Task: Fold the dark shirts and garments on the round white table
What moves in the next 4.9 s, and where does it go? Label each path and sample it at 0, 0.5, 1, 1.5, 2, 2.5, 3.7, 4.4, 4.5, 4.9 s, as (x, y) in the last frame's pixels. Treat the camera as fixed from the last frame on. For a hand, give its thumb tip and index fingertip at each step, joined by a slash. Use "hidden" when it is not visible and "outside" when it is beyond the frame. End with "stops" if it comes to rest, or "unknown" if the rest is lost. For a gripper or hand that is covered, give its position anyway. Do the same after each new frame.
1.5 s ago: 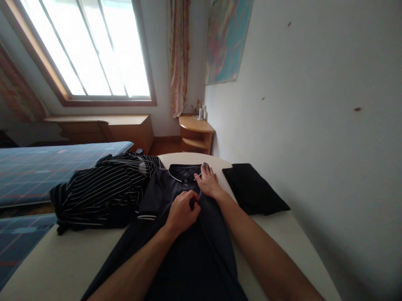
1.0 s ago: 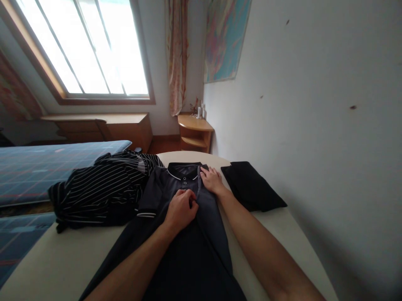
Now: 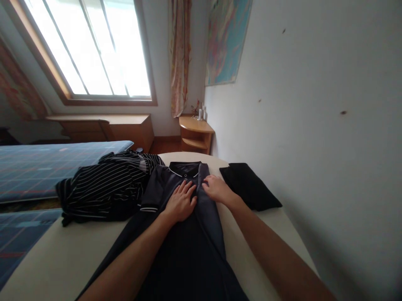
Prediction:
dark navy polo shirt with white trim: (187, 234) (190, 222) (191, 226) (189, 230) (190, 231) (189, 231) (186, 237) (190, 247) (191, 249) (189, 245)
left hand: (196, 197)/(197, 186) (200, 182)/(199, 174) (200, 183)/(202, 182) (195, 179)/(197, 183) (197, 188)/(198, 183) (206, 255)/(217, 232) outside unknown
right hand: (203, 183)/(203, 182) (215, 220)/(219, 213) (225, 221)/(226, 219) (216, 252)/(205, 224) outside/(188, 287) (224, 215)/(219, 210) (211, 220)/(209, 204) (219, 216)/(210, 205) (218, 215)/(209, 205) (204, 198)/(201, 194)

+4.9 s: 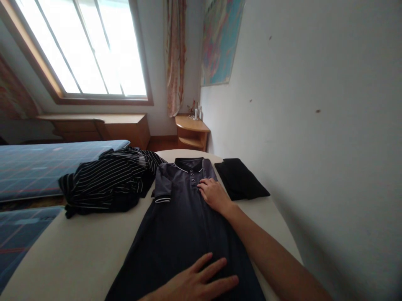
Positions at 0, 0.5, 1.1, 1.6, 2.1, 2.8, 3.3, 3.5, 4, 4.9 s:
left hand: outside/(239, 290) outside/(230, 300) (214, 288)/(233, 273) (217, 289)/(231, 273) (221, 282)/(233, 269) (227, 293)/(241, 279) (237, 294)/(241, 285) (190, 215)/(194, 204) (155, 193)/(163, 187) (146, 190)/(151, 182)
right hand: (200, 189)/(197, 186) (199, 185)/(196, 185) (200, 187)/(202, 177) (197, 176)/(203, 168) (193, 167)/(203, 159) (198, 171)/(202, 168) stops

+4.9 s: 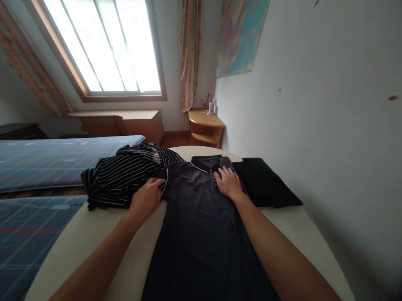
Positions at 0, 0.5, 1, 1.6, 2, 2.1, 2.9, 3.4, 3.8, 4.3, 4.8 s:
left hand: (159, 189)/(165, 182) (159, 200)/(159, 192) (163, 196)/(160, 193) (157, 196)/(156, 197) (150, 180)/(149, 173) (153, 182)/(152, 173) (178, 200)/(186, 196) (164, 204)/(176, 190) (160, 203)/(172, 194) (159, 202)/(165, 199) (162, 200)/(169, 199)
right hand: (215, 173)/(219, 169) (212, 174)/(214, 170) (213, 175)/(213, 172) (212, 175)/(212, 171) (174, 221)/(169, 198) (169, 231)/(164, 204) (192, 179)/(191, 172) (196, 184)/(195, 175) (184, 168)/(187, 168) (179, 158)/(181, 162) (180, 166)/(176, 163)

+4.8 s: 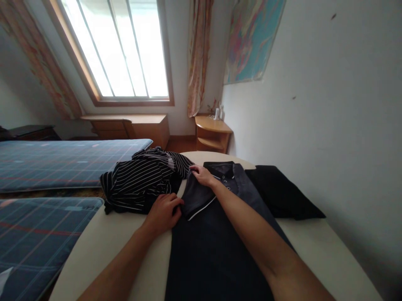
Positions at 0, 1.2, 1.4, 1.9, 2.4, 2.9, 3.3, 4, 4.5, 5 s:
dark navy polo shirt with white trim: (216, 238) (219, 241) (218, 240) (217, 236) (216, 234) (216, 233) (217, 234) (216, 236) (218, 238) (240, 244)
left hand: (178, 206)/(184, 205) (178, 203)/(180, 202) (179, 201)/(180, 200) (178, 204)/(183, 196) (180, 203)/(184, 196) (179, 204)/(184, 196) (180, 203)/(183, 197) (186, 200)/(184, 200) (195, 199)/(196, 200) (231, 200)/(231, 197)
right hand: (193, 172)/(188, 168) (194, 200)/(196, 185) (200, 194)/(205, 181) (202, 168)/(205, 161) (209, 163)/(205, 162) (203, 164)/(200, 165) (202, 164)/(200, 164) (184, 180)/(189, 171) (193, 174)/(189, 170) (216, 172)/(212, 166)

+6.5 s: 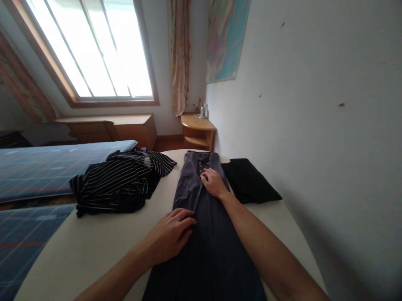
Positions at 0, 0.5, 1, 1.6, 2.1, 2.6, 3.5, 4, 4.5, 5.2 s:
dark navy polo shirt with white trim: (205, 220) (206, 220) (206, 220) (205, 220) (204, 227) (206, 229) (206, 224) (206, 225) (207, 233) (208, 234)
left hand: (186, 229)/(198, 223) (166, 275)/(181, 281) (195, 285)/(213, 286) outside outside (200, 279)/(210, 276) (166, 256)/(181, 222) outside/(215, 263) unknown
right hand: (201, 177)/(200, 176) (198, 181)/(200, 181) (199, 178)/(200, 174) (200, 179)/(200, 174) (201, 187)/(205, 177) (206, 201)/(204, 192) (198, 264)/(195, 250) (209, 232)/(206, 232) (207, 222)/(206, 223) (204, 200)/(198, 195)

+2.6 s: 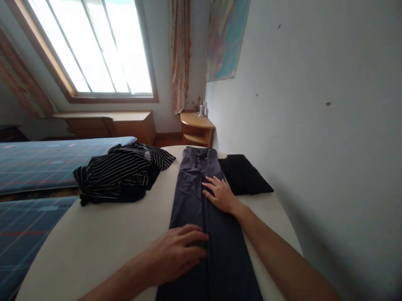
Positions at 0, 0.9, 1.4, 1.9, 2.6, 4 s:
left hand: (196, 256)/(205, 253) (165, 239)/(179, 210) (188, 290)/(210, 243) unknown
right hand: (203, 192)/(202, 184) (195, 245)/(192, 233) (205, 218)/(203, 218) (204, 209)/(202, 210) (201, 190)/(196, 186) (181, 160)/(183, 159)

